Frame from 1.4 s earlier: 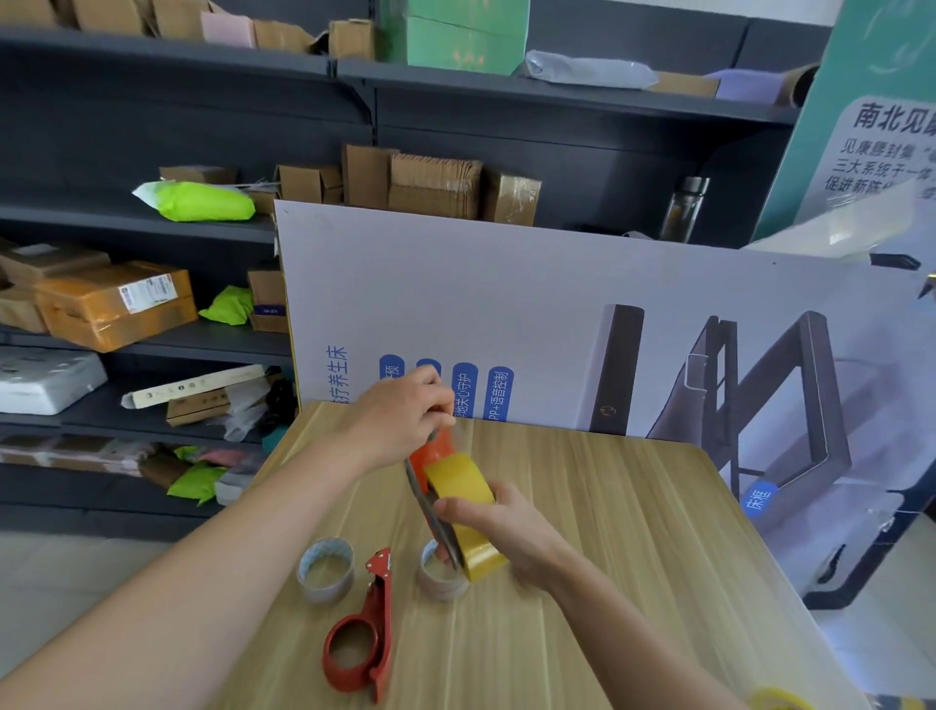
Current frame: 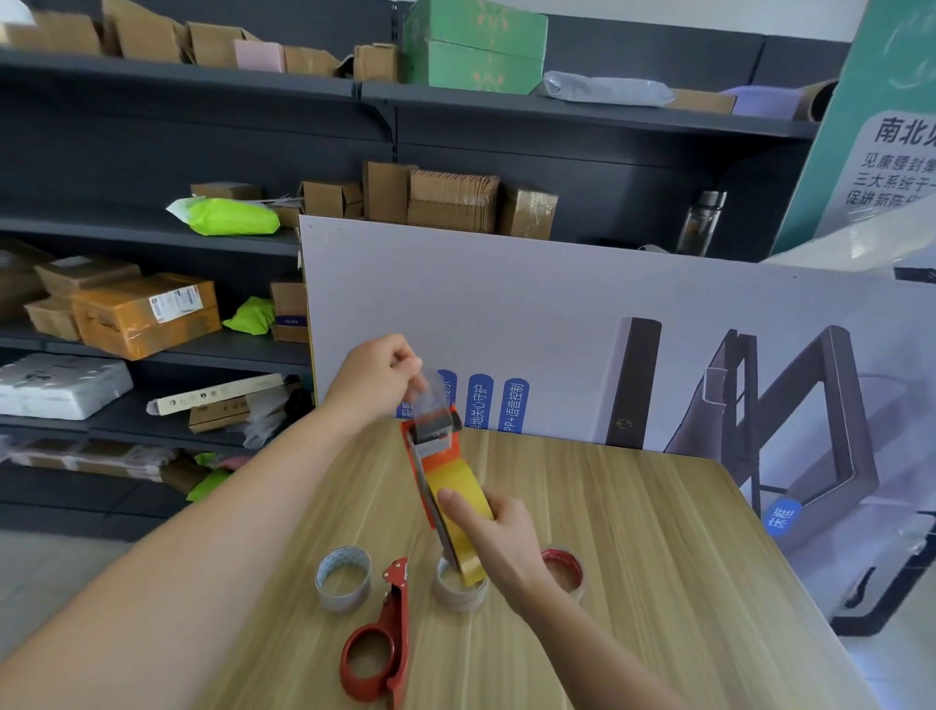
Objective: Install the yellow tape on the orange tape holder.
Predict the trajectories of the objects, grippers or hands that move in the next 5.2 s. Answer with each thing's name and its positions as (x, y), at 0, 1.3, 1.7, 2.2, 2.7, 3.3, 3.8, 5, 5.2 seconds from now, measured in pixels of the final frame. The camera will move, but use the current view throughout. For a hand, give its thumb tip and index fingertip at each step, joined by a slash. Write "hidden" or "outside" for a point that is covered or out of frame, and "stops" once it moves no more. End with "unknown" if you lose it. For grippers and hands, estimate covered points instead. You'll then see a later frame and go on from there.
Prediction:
orange and grey tape dispenser with yellow tape: (448, 490) (458, 496) (480, 491) (488, 502) (514, 529) outside outside outside outside
left hand: (413, 359)/(414, 374) (367, 347)/(375, 356) (409, 451)/(415, 446) (455, 496)/(476, 502) (484, 533)/(503, 547) outside outside outside outside
right hand: (433, 492)/(439, 512) (460, 487)/(458, 513) (507, 457)/(483, 473) (513, 454)/(497, 482) (536, 482)/(530, 510) (548, 670)/(549, 697) outside outside outside

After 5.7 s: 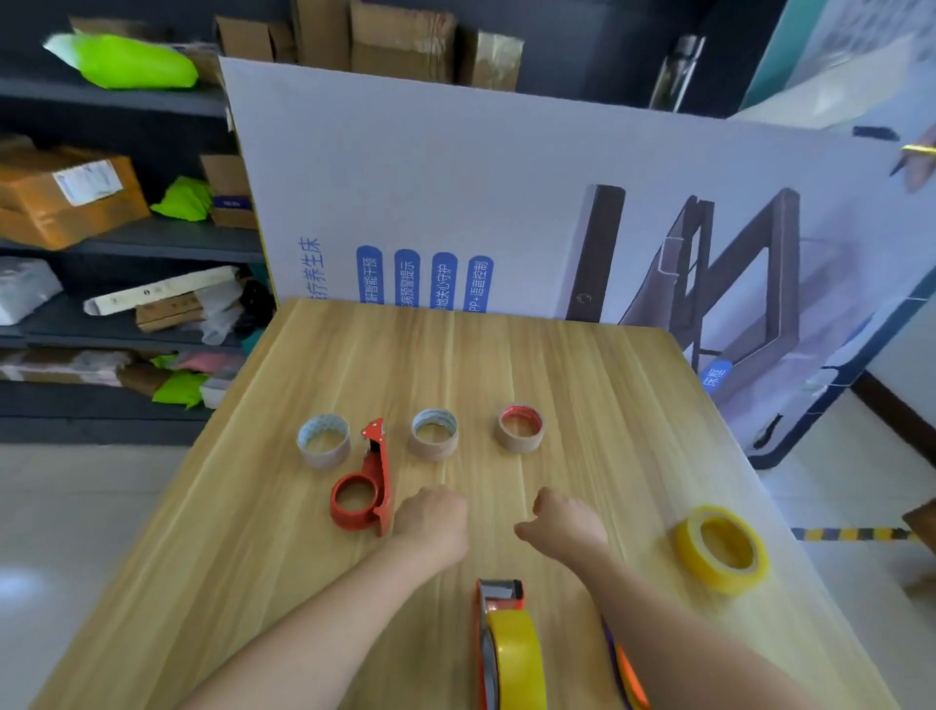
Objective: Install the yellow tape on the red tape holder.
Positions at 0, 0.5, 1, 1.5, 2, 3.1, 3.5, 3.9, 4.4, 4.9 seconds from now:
yellow tape roll: (721, 549) (721, 549) (703, 555) (677, 531) (597, 475) (408, 485) (397, 490) (367, 475) (336, 447) (352, 424)
left hand: (449, 521)/(451, 520) (586, 496)/(592, 492) (674, 543)/(672, 533) (680, 511)/(674, 488) (593, 414)/(614, 426) (386, 429)/(390, 422) (365, 442)/(364, 437) (322, 415)/(316, 418) (275, 365)/(275, 376) (258, 372)/(265, 372)
right hand: (522, 522)/(539, 509) (698, 549)/(700, 543) (747, 582)/(734, 558) (715, 520)/(711, 524) (629, 457)/(615, 443) (389, 464)/(399, 439) (376, 469)/(386, 440) (330, 454)/(345, 422) (261, 401)/(306, 402) (284, 443)/(298, 426)

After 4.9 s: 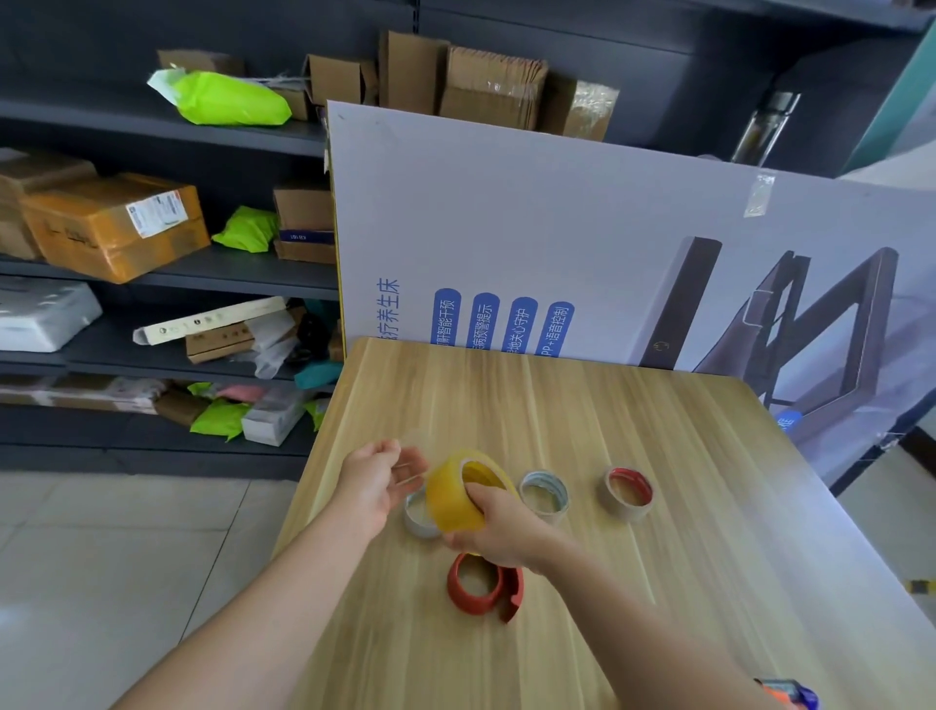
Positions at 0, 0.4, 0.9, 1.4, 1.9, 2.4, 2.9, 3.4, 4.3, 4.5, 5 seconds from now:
yellow tape roll: (469, 495) (489, 527) (470, 550) (483, 562) (493, 569) (496, 576) (512, 575) (506, 576) (477, 534) (463, 511) (454, 509)
red tape dispenser: (488, 583) (488, 583) (488, 583) (488, 583) (488, 583) (512, 554) (516, 546) (515, 552) (465, 573) (445, 542) (435, 449)
left hand: (395, 447)/(404, 448) (406, 507)/(421, 496) (429, 509)/(430, 534) (456, 553)/(453, 534) (471, 551)/(467, 541) (477, 549)/(473, 540) (500, 536)/(495, 526) (463, 545)/(474, 548) (418, 472)/(433, 493) (409, 468)/(418, 470) (425, 437)/(419, 387)
right hand: (441, 537)/(446, 512) (463, 573)/(471, 553) (460, 595)/(459, 575) (472, 599)/(466, 575) (470, 639)/(482, 618) (551, 565)/(546, 554) (565, 543)/(557, 537) (498, 613)/(502, 599) (452, 515)/(455, 529) (440, 498)/(434, 510) (426, 481)/(420, 503)

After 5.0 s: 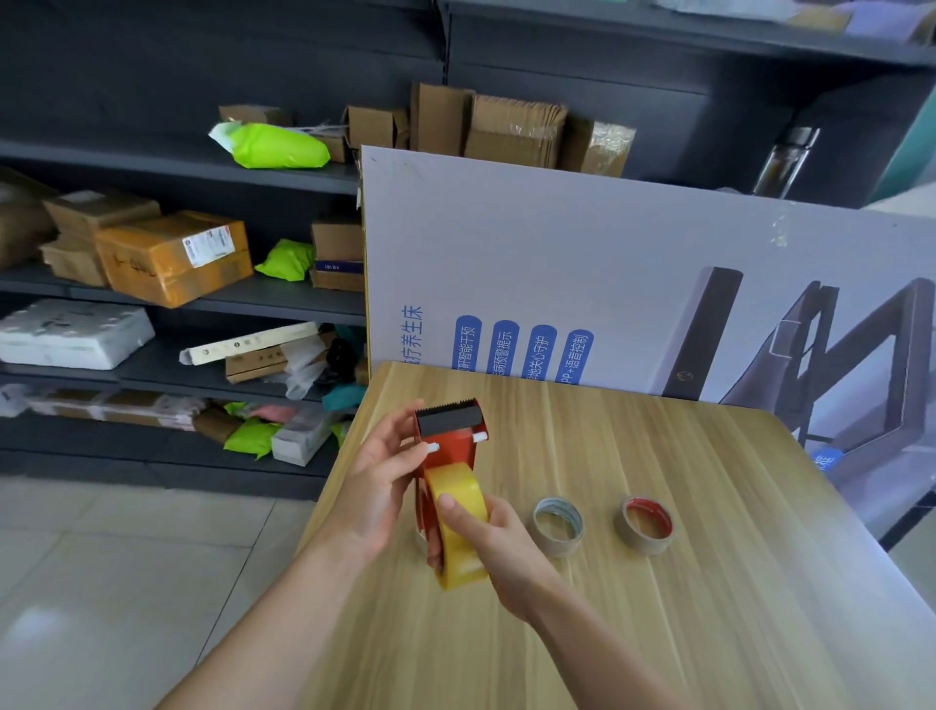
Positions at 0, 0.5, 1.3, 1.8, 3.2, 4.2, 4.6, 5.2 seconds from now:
yellow tape roll: (458, 523) (471, 496) (469, 505) (465, 509) (465, 502) (474, 486) (491, 467) (508, 446)
red tape dispenser: (445, 466) (463, 435) (466, 442) (453, 447) (443, 446) (437, 446) (453, 431) (477, 428)
left hand: (433, 451)/(430, 404) (465, 469)/(450, 456) (434, 395)/(431, 408) (430, 375)/(427, 384) (379, 294)/(385, 305) (340, 242)/(344, 254) (363, 367)/(357, 351) (451, 458)/(469, 464)
right hand: (431, 493)/(427, 516) (437, 484)/(440, 482) (440, 504)/(449, 508) (455, 522)/(449, 512) (444, 503)/(446, 506) (459, 474)/(454, 494) (507, 430)/(469, 472) (527, 398)/(500, 421)

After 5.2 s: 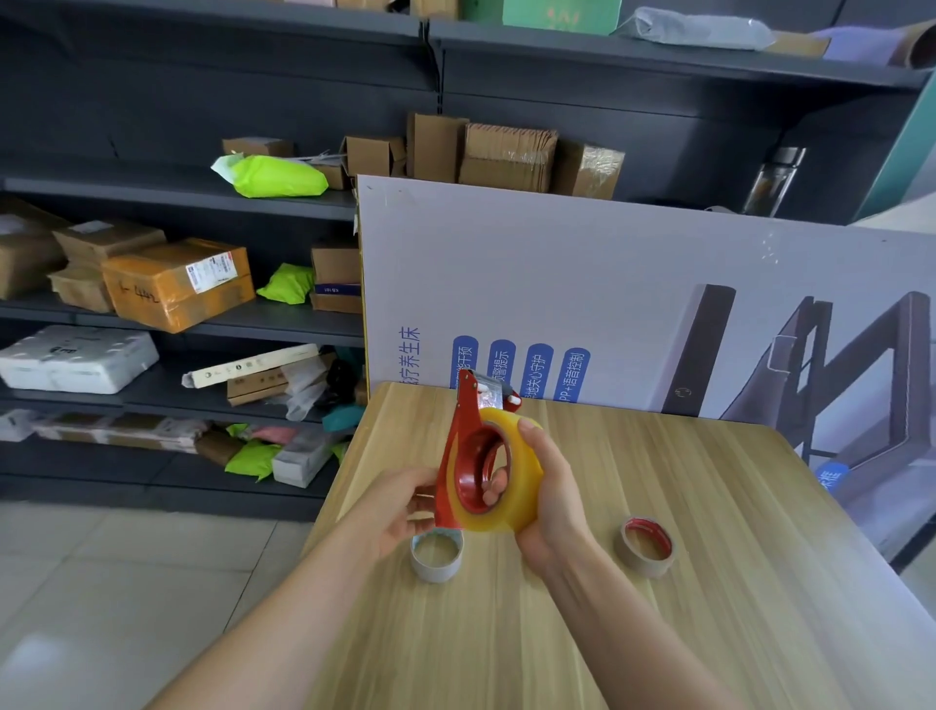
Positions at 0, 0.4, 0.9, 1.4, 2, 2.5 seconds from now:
yellow tape roll: (494, 470) (502, 479) (511, 507) (547, 676) outside outside
red tape dispenser: (467, 451) (476, 464) (491, 494) (520, 668) outside outside
left hand: (443, 482)/(460, 487) (455, 478)/(483, 506) (473, 525)/(487, 541) outside outside outside
right hand: (513, 422)/(486, 446) (516, 430)/(491, 446) (526, 449)/(503, 469) (555, 609)/(520, 632) outside outside

